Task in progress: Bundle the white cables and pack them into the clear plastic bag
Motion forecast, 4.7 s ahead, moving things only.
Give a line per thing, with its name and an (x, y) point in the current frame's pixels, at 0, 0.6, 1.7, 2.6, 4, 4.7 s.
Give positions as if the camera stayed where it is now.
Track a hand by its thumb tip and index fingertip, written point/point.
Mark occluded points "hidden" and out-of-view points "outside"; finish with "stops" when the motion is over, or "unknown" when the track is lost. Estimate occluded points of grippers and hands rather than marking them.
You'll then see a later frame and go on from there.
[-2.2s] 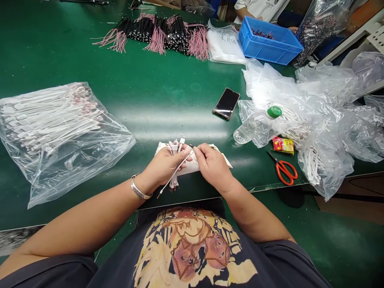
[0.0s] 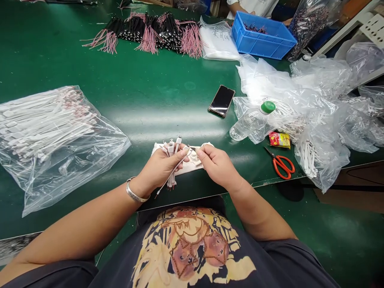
bundle of long white cables: (172, 162) (172, 161) (176, 164) (109, 211) (76, 154) hidden
slim metal hand tool: (195, 147) (193, 147) (241, 153) stops
clear bag of long white cables: (53, 136) (53, 136) (53, 136) (53, 136) (42, 149) (56, 147)
left hand: (189, 150)/(187, 151) (188, 150)/(186, 150) (187, 148)/(187, 150) (117, 241)/(95, 191) outside/(19, 185) (43, 200)/(56, 176)
right hand: (198, 151)/(201, 161) (197, 151)/(201, 161) (185, 179)/(182, 176) (122, 216)/(120, 218) (68, 162)/(72, 162) (144, 195)/(136, 190)

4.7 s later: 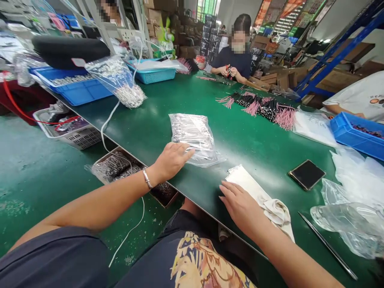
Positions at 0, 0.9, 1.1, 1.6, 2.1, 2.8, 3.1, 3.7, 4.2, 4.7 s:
clear bag of long white cables: (193, 138) (194, 135) (195, 135) (197, 113) (190, 126) (173, 119) (172, 106) (171, 86) (163, 104) (167, 87)
left hand: (186, 159)/(196, 152) (194, 161)/(192, 154) (195, 159)/(191, 157) (197, 94)/(191, 94) (167, 95)/(167, 101) (143, 93)/(147, 107) (143, 73)/(143, 87) (152, 46)/(149, 63) (150, 52)/(155, 59) (27, 96)/(36, 100)
right hand: (225, 198)/(219, 190) (257, 251)/(253, 233) (257, 251)/(254, 233) (258, 239)/(254, 225) (187, 174)/(190, 162) (187, 175)/(189, 165) (188, 174)/(187, 166) (189, 143)/(198, 128) (168, 69)/(172, 78) (155, 49)/(159, 55)

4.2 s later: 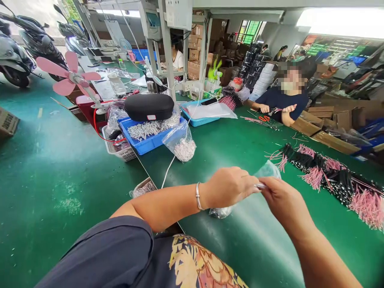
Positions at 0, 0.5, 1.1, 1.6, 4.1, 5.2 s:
clear bag of long white cables: (235, 202) (228, 153) (198, 122) (199, 126) (202, 129) (204, 124)
black zippered case: (149, 106) (149, 106) (149, 106) (148, 110) (139, 103) (139, 103)
shallow blue plastic tray: (150, 134) (150, 134) (150, 134) (150, 134) (139, 136) (99, 162)
small clear bag of short white cables: (171, 119) (171, 119) (171, 119) (171, 119) (163, 127) (139, 139)
pile of short white cables: (145, 130) (145, 130) (145, 130) (145, 130) (133, 134) (95, 159)
left hand: (256, 194)/(252, 186) (121, 163)/(124, 163) (129, 116)/(135, 125) (129, 104)/(139, 110) (124, 148)/(124, 145) (76, 193)/(79, 181)
right hand: (258, 185)/(255, 185) (230, 132)/(230, 134) (194, 107)/(198, 111) (196, 113)/(199, 116) (208, 114)/(210, 117) (196, 140)/(199, 137)

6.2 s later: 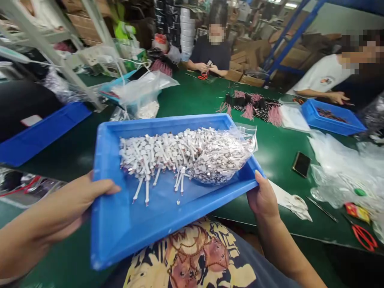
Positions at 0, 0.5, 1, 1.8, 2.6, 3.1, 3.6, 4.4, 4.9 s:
shallow blue plastic tray: (174, 182) (240, 147) (244, 144) (210, 150) (221, 160) (218, 162) (218, 162) (232, 157) (233, 157)
small clear bag of short white cables: (223, 154) (254, 153) (254, 153) (228, 151) (234, 128) (168, 141) (155, 147) (160, 149) (160, 149)
pile of short white cables: (157, 154) (225, 137) (231, 136) (199, 142) (201, 154) (222, 150) stops
left hand: (120, 191)/(119, 177) (207, 143)/(208, 138) (214, 142)/(214, 137) (179, 151)/(178, 146) (190, 156)/(190, 156) (182, 162)/(152, 147) (149, 136)/(154, 135) (153, 137)/(146, 133) (148, 140)/(149, 136)
right hand: (255, 172)/(247, 162) (277, 168)/(275, 164) (276, 165)/(275, 161) (250, 138)/(253, 143) (242, 77)/(245, 95) (163, 111)/(169, 115) (180, 172)/(178, 166) (224, 173)/(221, 174) (227, 173)/(223, 174)

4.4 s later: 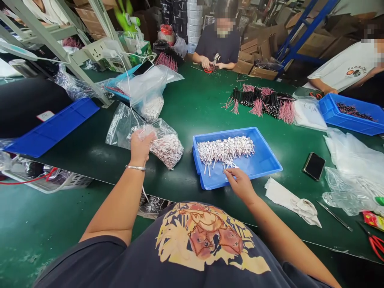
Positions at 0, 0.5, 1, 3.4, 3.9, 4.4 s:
small clear bag of short white cables: (163, 146) (163, 146) (173, 146) stops
pile of short white cables: (226, 150) (226, 150) (226, 150) (239, 143) (315, 152) (289, 165)
left hand: (154, 134)/(149, 130) (149, 137)/(150, 133) (167, 139)/(167, 133) (252, 145)/(239, 134) unknown
right hand: (227, 173)/(223, 173) (230, 173)/(226, 173) (205, 188)/(201, 191) (248, 134)/(244, 134) (315, 140)/(306, 147) (287, 155)/(285, 148)

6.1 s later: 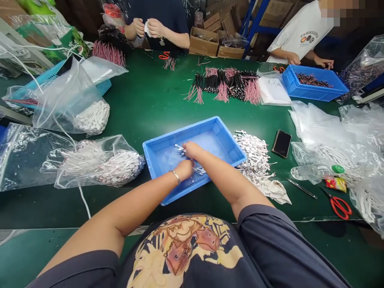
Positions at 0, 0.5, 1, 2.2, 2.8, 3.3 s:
shallow blue plastic tray: (193, 158) (193, 158) (193, 158) (193, 158) (192, 157) (204, 144)
small handful of short white cables: (192, 162) (263, 143) hidden hidden hidden hidden
few loose short white cables: hidden (203, 149) (209, 159) (277, 142) hidden hidden
left hand: (199, 168)/(197, 166) (251, 162)/(252, 151) (208, 172)/(209, 146) (282, 137)/(268, 137) (194, 191)/(194, 184) (199, 196)/(197, 186)
right hand: (183, 151)/(184, 149) (260, 143)/(257, 137) (248, 156)/(247, 149) (222, 203)/(218, 201) (213, 260)/(212, 265) outside

